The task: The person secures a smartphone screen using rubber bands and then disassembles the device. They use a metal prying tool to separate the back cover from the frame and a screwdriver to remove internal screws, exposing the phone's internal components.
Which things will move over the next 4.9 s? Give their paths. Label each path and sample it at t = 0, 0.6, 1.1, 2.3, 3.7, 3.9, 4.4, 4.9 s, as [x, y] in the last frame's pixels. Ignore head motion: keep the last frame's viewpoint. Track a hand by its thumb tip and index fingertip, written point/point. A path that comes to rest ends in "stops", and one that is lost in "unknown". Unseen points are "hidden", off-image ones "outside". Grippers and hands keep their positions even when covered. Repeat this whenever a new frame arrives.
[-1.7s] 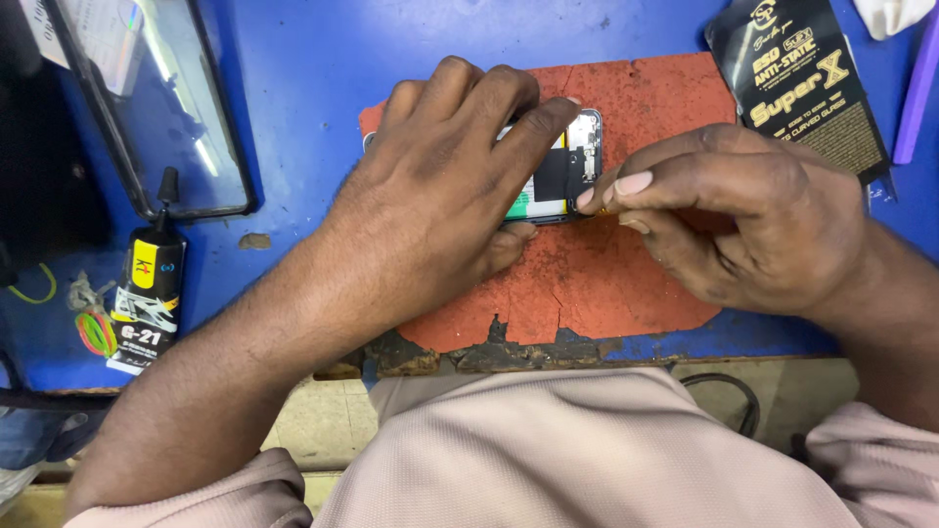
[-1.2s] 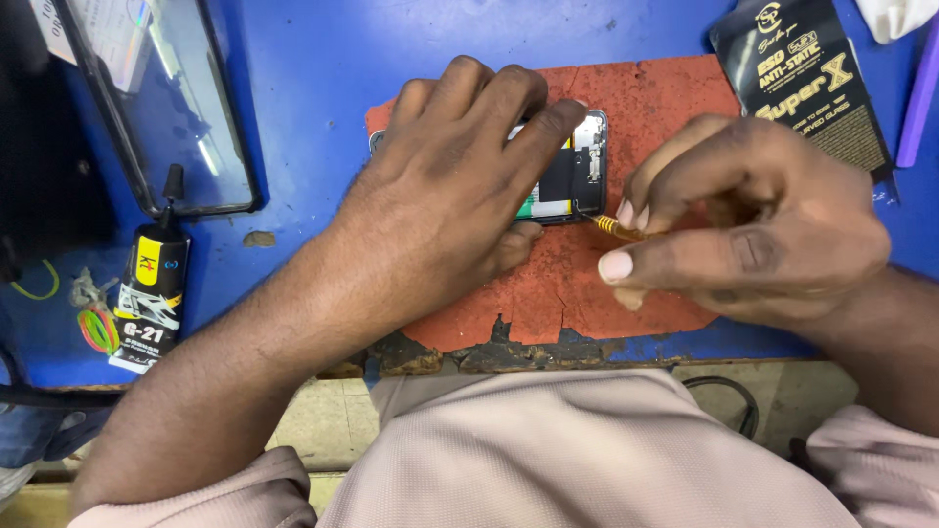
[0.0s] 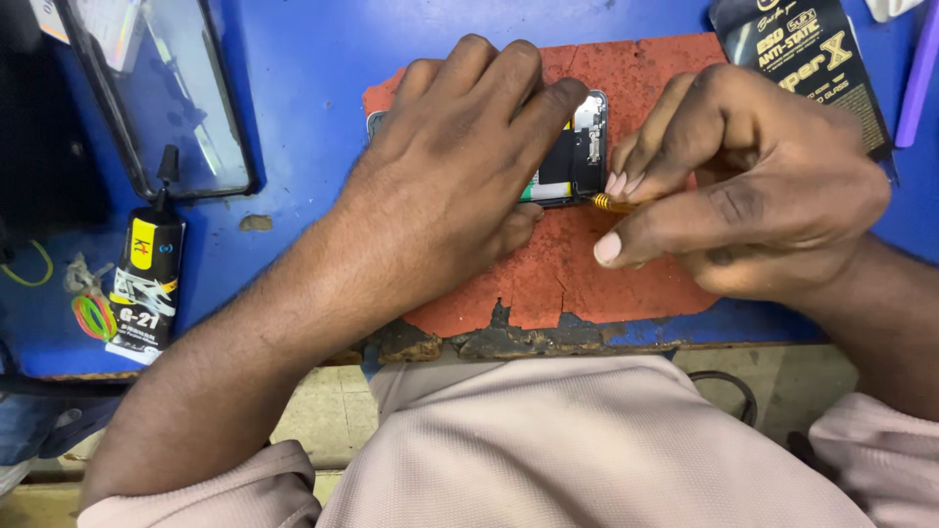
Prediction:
left hand: [517, 212]/[576, 92] [516, 211]/[570, 93] [516, 214]/[567, 94] [552, 194]/[568, 161] [553, 208]/[569, 177] [572, 204]/[584, 164] [574, 201]/[567, 170] [580, 184]/[570, 164]
right hand: [647, 224]/[620, 228] [645, 253]/[601, 244] [654, 231]/[599, 217] [647, 214]/[601, 200] [691, 174]/[631, 148] [663, 148]/[614, 147] [662, 151]/[620, 148] [643, 154]/[619, 142]

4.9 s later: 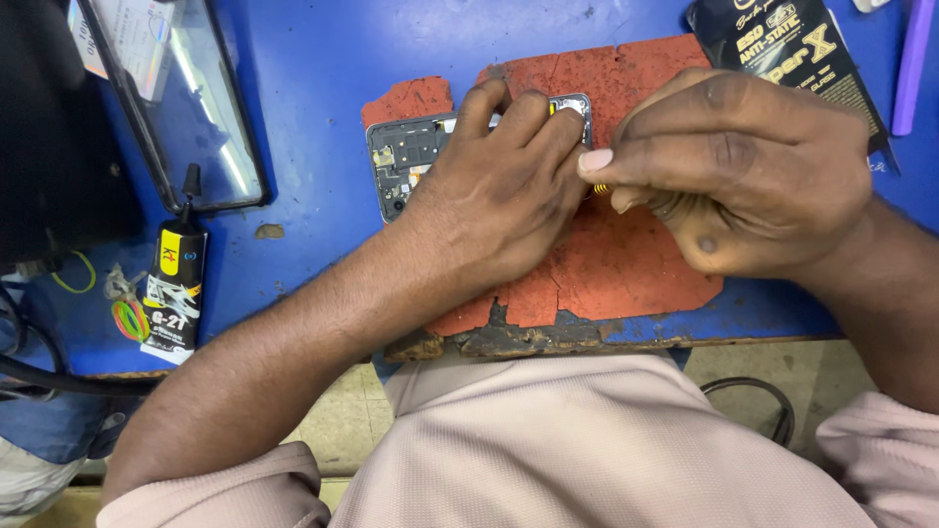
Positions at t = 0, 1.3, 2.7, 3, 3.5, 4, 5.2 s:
left hand: [577, 184]/[567, 165] [558, 216]/[567, 175] [561, 217]/[563, 176] [562, 213]/[566, 175] [562, 214]/[568, 171] [561, 212]/[568, 176] [552, 185]/[562, 165]
right hand: [633, 153]/[602, 144] [626, 171]/[608, 164] [672, 218]/[595, 205] [657, 204]/[595, 207] [652, 197]/[582, 199] [665, 182]/[612, 181] [630, 243]/[582, 241]

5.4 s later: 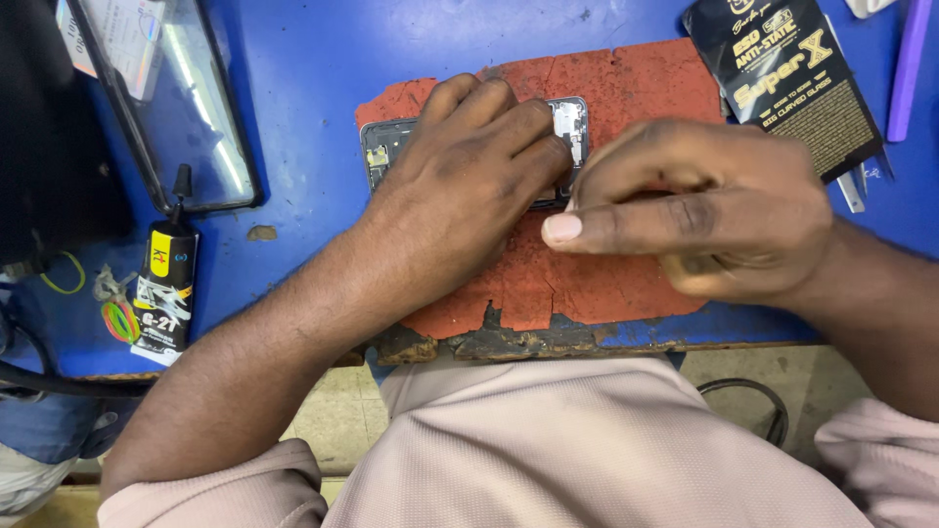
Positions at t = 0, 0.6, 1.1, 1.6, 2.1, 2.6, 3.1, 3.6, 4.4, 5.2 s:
small yellow precision screwdriver: hidden [588, 196] [633, 150] [584, 165] [582, 161] [579, 158] [577, 154] [580, 157] [575, 160] [577, 130]
left hand: [544, 184]/[555, 165] [554, 207]/[551, 164] [499, 143]/[512, 135] [510, 115]/[493, 117] [523, 123]/[510, 117] [508, 142]/[542, 123] [517, 149]/[533, 146] [525, 150]/[542, 140] [539, 165]/[544, 143] [505, 153]/[536, 129]
right hand: [642, 229]/[570, 224] [653, 162]/[621, 161] [625, 137]/[618, 97] [584, 173]/[572, 172] [630, 155]/[568, 157] [662, 128]/[588, 121] [647, 135]/[583, 130] [594, 136]/[565, 128] [620, 131]/[610, 101] [590, 121]/[580, 89]

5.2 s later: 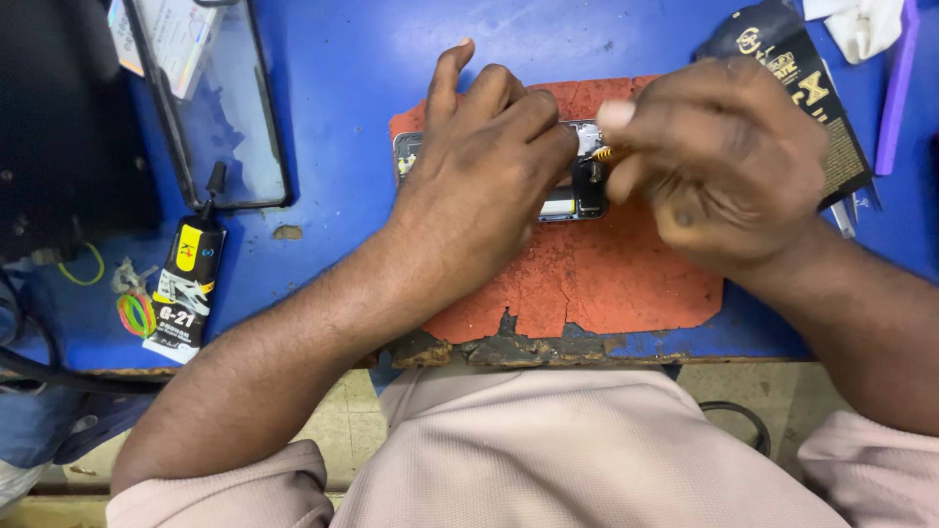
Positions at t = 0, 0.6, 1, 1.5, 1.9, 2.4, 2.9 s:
left hand: [533, 173]/[564, 152] [543, 174]/[560, 155] [541, 170]/[555, 160] [544, 173]/[561, 158] [542, 177]/[560, 154] [540, 175]/[560, 153] [567, 185]/[558, 159]
right hand: [616, 147]/[616, 116] [619, 123]/[590, 132] [614, 152]/[596, 138] [649, 125]/[604, 124] [612, 144]/[597, 115] [631, 126]/[595, 118] [644, 127]/[613, 104]

